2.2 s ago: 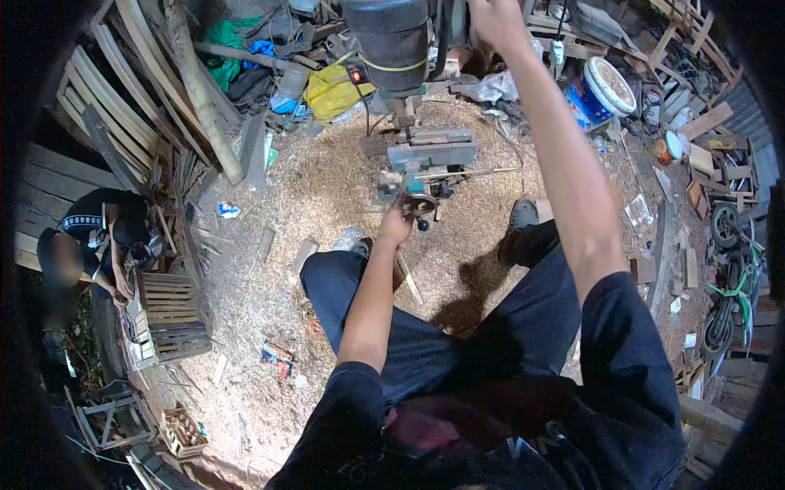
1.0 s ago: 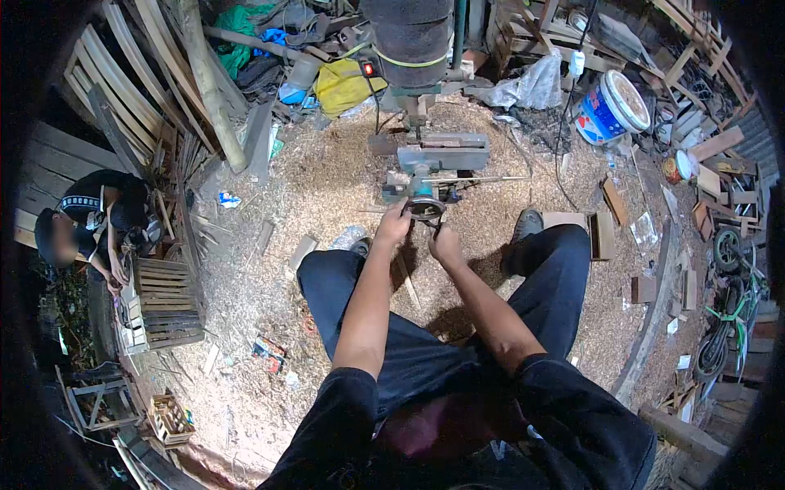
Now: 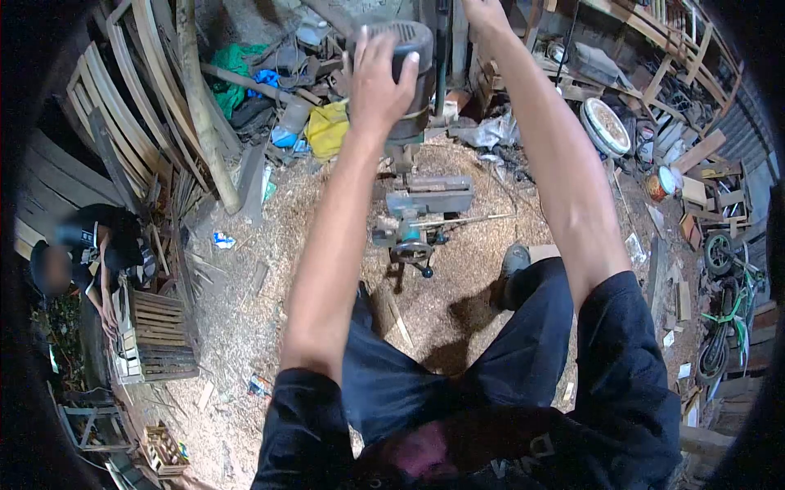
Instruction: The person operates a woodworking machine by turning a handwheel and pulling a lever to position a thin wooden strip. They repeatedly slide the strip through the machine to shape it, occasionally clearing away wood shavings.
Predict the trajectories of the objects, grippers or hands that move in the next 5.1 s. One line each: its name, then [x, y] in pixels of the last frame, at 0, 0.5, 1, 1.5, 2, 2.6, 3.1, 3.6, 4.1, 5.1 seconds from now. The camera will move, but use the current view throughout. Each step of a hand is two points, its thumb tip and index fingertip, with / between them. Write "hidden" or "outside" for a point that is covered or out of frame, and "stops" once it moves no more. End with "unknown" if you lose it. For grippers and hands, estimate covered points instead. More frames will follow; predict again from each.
teal feed lever with black grip: [443, 55] [447, 54] [451, 91] [467, 130] [448, 153] [444, 194] [442, 194] [447, 107] [436, 92] [436, 92]
left hand: [412, 59]/[390, 32] [414, 62]/[398, 45] [406, 100]/[388, 53] [412, 113]/[386, 68] [406, 247]/[402, 238] [406, 248]/[399, 243] [405, 246]/[398, 243] [405, 257]/[402, 240] [399, 252]/[395, 239] [408, 244]/[402, 243]
right hand: outside outside [455, 18]/[449, 41] [478, 89]/[466, 139] [452, 178]/[461, 175] [443, 249]/[455, 236] [440, 249]/[451, 235] [455, 52]/[465, 46] [422, 268]/[434, 266] [416, 275]/[422, 272]

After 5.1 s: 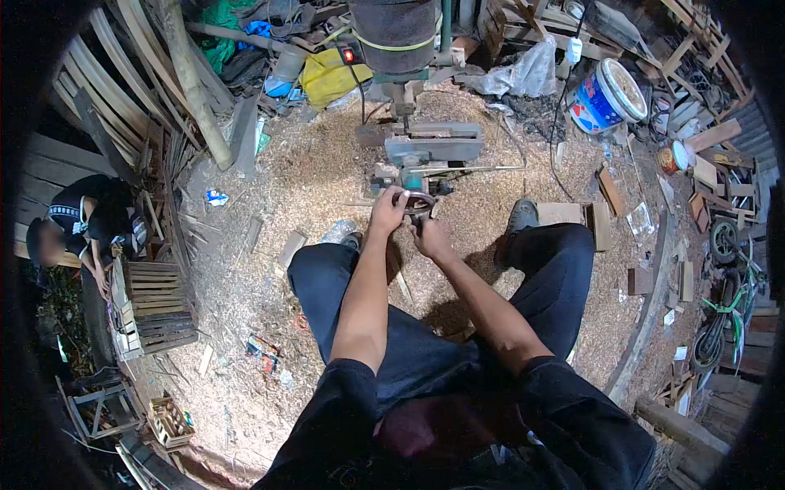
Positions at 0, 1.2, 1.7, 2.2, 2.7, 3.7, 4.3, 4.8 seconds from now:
teal feed lever with black grip: [446, 31] [446, 31] [446, 31] [446, 31] [465, 9] [477, 51] [465, 91] [459, 121]
left hand: [408, 194]/[402, 192] [407, 194]/[403, 192] [396, 159]/[387, 150] outside outside [417, 71]/[384, 18] [396, 159]/[384, 140] [407, 210]/[407, 191]
right hand: [417, 228]/[423, 225] [423, 224]/[429, 222] [450, 167]/[462, 161] outside outside [504, 13]/[485, 45] [501, 65]/[475, 89] [454, 174]/[468, 163]

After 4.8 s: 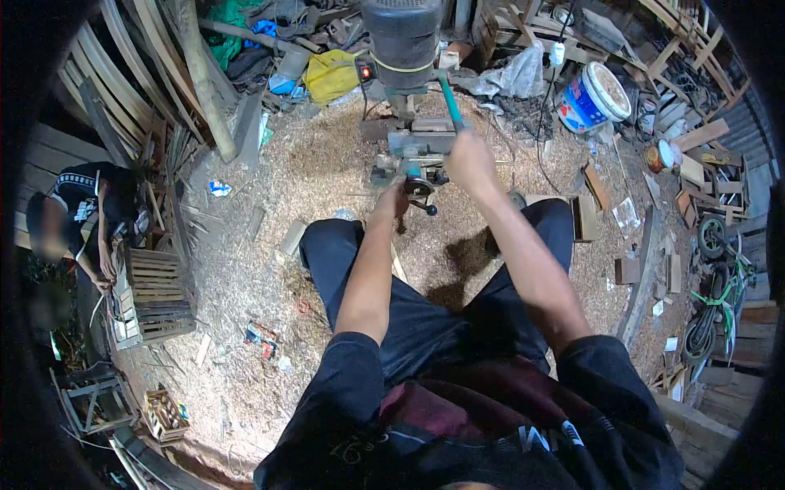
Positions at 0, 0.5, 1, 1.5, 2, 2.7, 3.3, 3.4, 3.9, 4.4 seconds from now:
teal feed lever with black grip: [454, 113] [445, 133] [442, 137] [447, 127] [455, 36] [449, 45] [449, 45] [449, 45] hidden hidden
left hand: [406, 194]/[406, 177] [412, 183]/[406, 174] [412, 179]/[407, 173] [413, 186]/[408, 173] [410, 198]/[404, 174] [414, 188]/[403, 170] [415, 173]/[408, 176] stops
right hand: [451, 154]/[462, 146] [447, 180]/[451, 184] [442, 184]/[441, 187] [450, 176]/[456, 165] outside [425, 206]/[434, 210] [439, 185]/[452, 181] [430, 180]/[452, 167] [445, 175]/[452, 175] [446, 173]/[432, 187]

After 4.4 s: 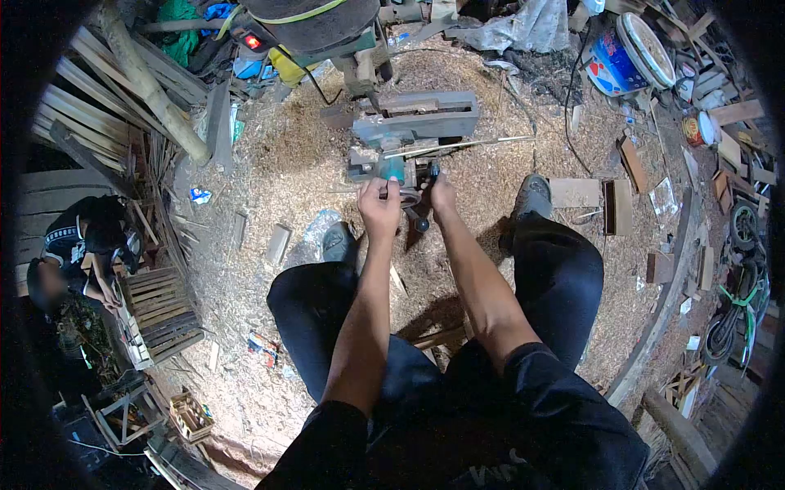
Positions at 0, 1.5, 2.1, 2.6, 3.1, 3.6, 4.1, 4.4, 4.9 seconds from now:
metal handwheel with black crank knob: [400, 196] [387, 210] [387, 210] [389, 214] [391, 207] [395, 199] [391, 199] [393, 198] [398, 198]
teal feed lever with black grip: hidden outside [381, 81] [392, 127] outside [420, 131] [432, 118] [431, 116] outside

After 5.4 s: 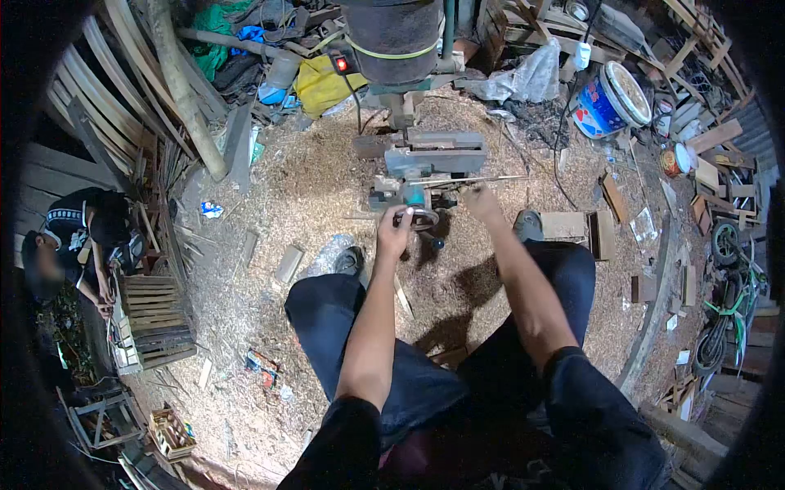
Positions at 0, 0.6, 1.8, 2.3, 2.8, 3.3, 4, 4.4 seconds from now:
teal feed lever with black grip: [449, 29] [449, 29] [449, 29] [449, 29] hidden hidden [490, 92] [472, 137]
left hand: [411, 210]/[408, 209] [402, 201]/[406, 210] [411, 211]/[409, 206] [397, 121]/[364, 100] unknown
right hand: [463, 191]/[475, 191] [450, 196]/[443, 203] [446, 208]/[457, 220] [476, 80]/[480, 79] unknown

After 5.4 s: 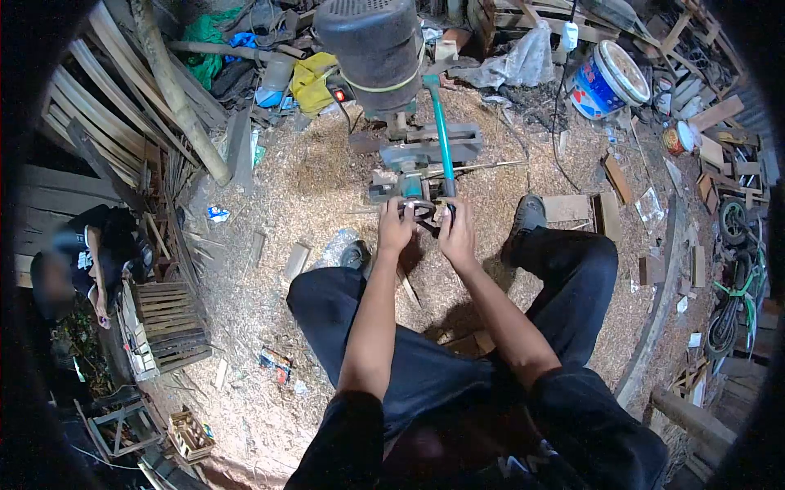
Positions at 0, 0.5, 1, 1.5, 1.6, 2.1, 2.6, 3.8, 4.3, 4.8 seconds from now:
teal feed lever with black grip: [442, 137] [438, 25] [431, 26] [431, 26] [431, 26] [431, 26] [431, 26] [431, 26] [431, 26] outside
left hand: [412, 206]/[403, 199] [409, 208]/[402, 196] [400, 216]/[390, 202] [403, 214]/[393, 203] [403, 214]/[394, 202] [405, 215]/[395, 203] [405, 214]/[394, 202] [406, 212]/[396, 200] [367, 106]/[336, 88] outside
right hand: [449, 210]/[451, 197] outside [440, 217]/[452, 211] [429, 230]/[440, 231] [435, 230]/[445, 232] [441, 230]/[450, 228] [443, 230]/[452, 231] [437, 230]/[447, 235] [451, 83]/[465, 79] outside

